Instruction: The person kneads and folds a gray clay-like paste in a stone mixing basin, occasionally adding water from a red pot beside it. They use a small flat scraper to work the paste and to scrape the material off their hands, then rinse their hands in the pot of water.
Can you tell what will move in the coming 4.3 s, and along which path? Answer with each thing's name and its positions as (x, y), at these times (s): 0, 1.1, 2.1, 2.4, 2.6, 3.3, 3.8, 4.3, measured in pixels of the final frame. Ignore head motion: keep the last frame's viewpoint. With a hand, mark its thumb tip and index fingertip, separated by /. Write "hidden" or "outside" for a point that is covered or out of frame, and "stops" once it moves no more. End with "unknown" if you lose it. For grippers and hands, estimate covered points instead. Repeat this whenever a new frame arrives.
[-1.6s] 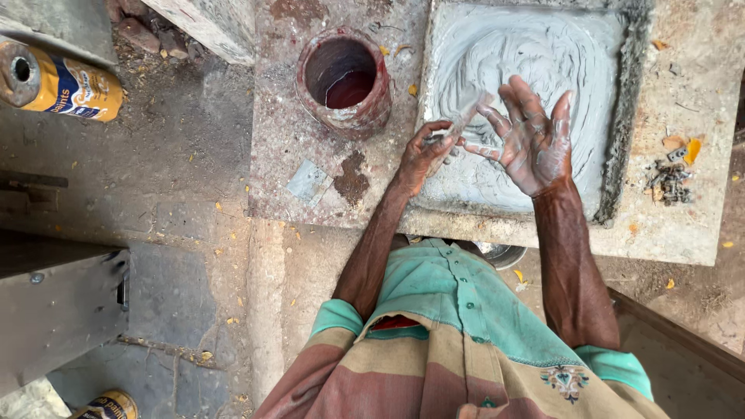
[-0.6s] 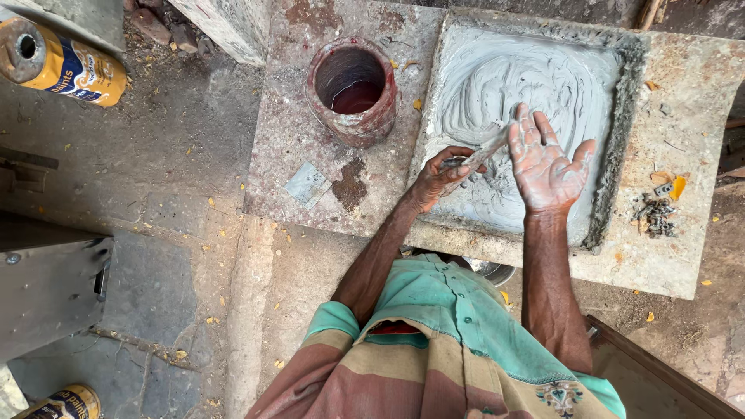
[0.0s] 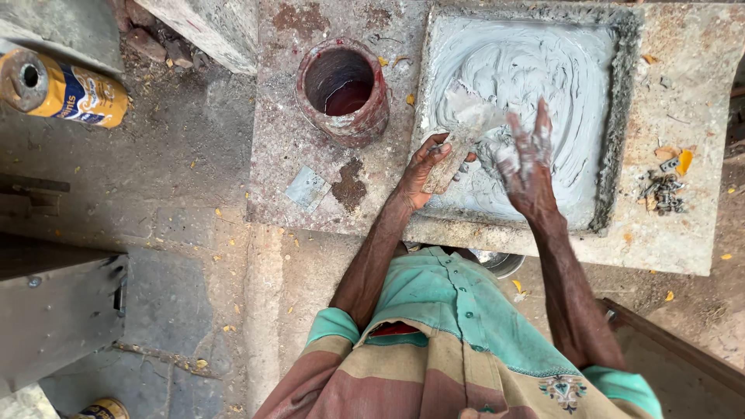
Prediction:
flat scraper with a wooden handle: (461, 135) (462, 162) (450, 167) (440, 153) (448, 153) (460, 167) (456, 161) (453, 157)
left hand: (446, 150)/(455, 139) (450, 173)/(454, 165) (435, 175)/(440, 168) (431, 165)/(431, 154) (440, 178)/(435, 163) (454, 189)/(443, 170) (450, 183)/(439, 163) (445, 179)/(435, 158)
right hand: (500, 148)/(517, 109) (499, 132)/(497, 101) (485, 152)/(504, 124) (446, 187)/(462, 153) (467, 203)/(476, 160) (464, 206)/(470, 194) (473, 205)/(462, 185) (466, 208)/(455, 184)

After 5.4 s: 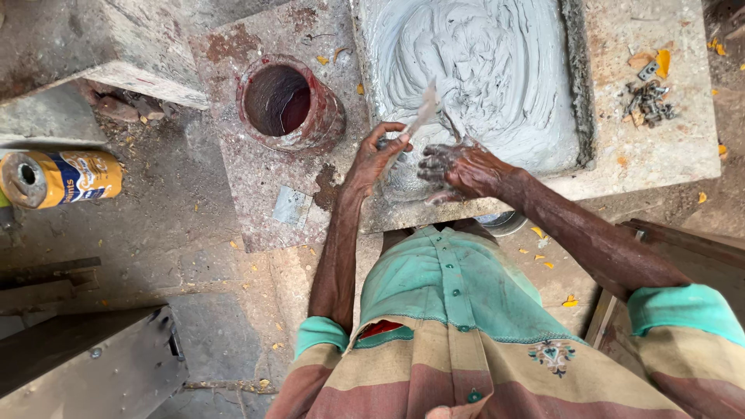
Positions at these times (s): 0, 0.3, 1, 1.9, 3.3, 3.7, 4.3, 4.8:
flat scraper with a wooden handle: (417, 121) (428, 137) (434, 133) (397, 113) (501, 145) (521, 152) stops
red cylindrical water pot: (289, 106) (289, 106) (289, 106) (289, 106) (289, 106) (289, 106) (308, 114) (320, 120)
left hand: (409, 141)/(407, 131) (424, 161)/(414, 144) (429, 156)/(417, 141) (399, 117)/(399, 102) (495, 161)/(497, 157) (438, 167)/(451, 162) unknown
right hand: (435, 200)/(421, 172) (445, 187)/(451, 165) (449, 182)/(459, 163) (502, 84)/(473, 58) (542, 192)/(539, 190) (584, 186)/(584, 186) (398, 84)/(394, 88) (356, 90)/(352, 90)

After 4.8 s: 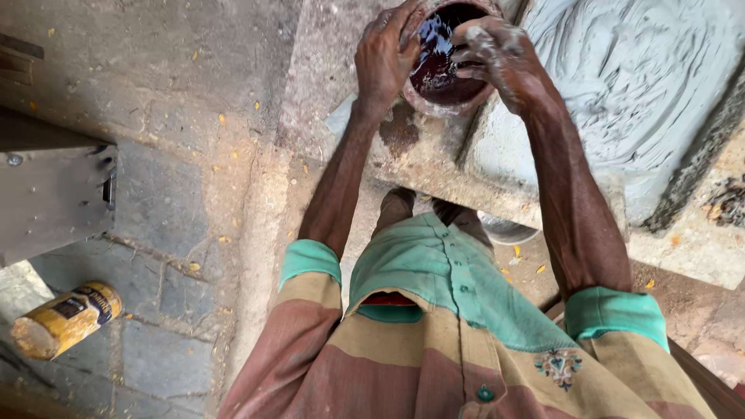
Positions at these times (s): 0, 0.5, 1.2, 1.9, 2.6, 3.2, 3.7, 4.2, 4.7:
red cylindrical water pot: (448, 56) (451, 106) (419, 64) (410, 63) stops
left hand: (421, 24)/outside (427, 106)/(432, 81) (390, 26)/(380, 2) (562, 76)/(594, 86) (634, 81)/(628, 71) (641, 122)/(630, 107) (618, 146)/(601, 93) (641, 138)/(614, 78) (626, 129)/(620, 75)
right hand: (471, 38)/(462, 35) (426, 96)/(429, 94) (450, 45)/(444, 48) (631, 69)/(604, 94) (640, 94)/(622, 59) (662, 94)/(650, 55) (610, 100)/(596, 73) (620, 113)/(605, 82) (633, 101)/(605, 74)

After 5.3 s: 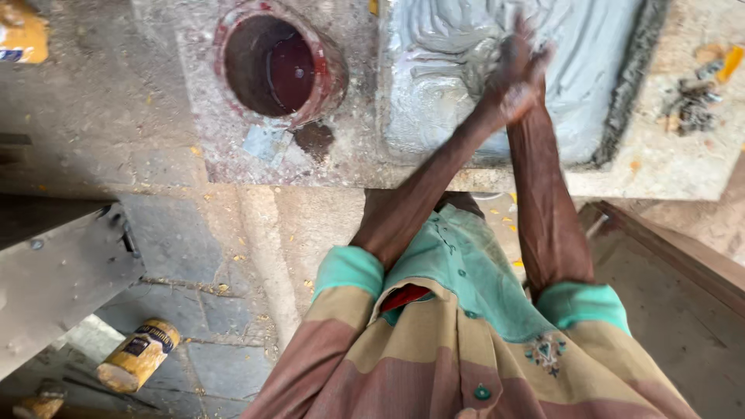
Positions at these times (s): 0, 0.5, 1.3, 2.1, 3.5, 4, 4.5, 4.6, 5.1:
red cylindrical water pot: (278, 65) (278, 65) (278, 65) (278, 65) (278, 65) (278, 65) (320, 87) (333, 88) (346, 87)
left hand: (561, 51)/(557, 1) (572, 35)/outside (574, 16)/outside (613, 45)/outside (340, 38)/(339, 57) unknown
right hand: (537, 23)/(506, 6) (567, 20)/outside (549, 31)/(511, 12) (602, 18)/outside outside outside (343, 61)/(333, 62) (340, 63)/(334, 64) (339, 50)/(331, 54)

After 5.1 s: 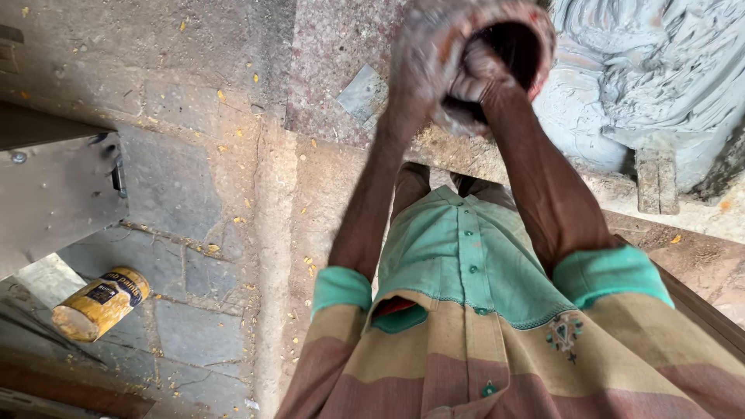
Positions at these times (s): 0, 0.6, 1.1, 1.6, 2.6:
red cylindrical water pot: (487, 63) (433, 20) stops
left hand: (464, 35)/(464, 10) outside outside/(671, 5) (674, 5)/outside (643, 41)/(625, 31)
right hand: (441, 27)/(429, 29) outside/(621, 18) outside outside/(620, 1) (658, 32)/(641, 11)

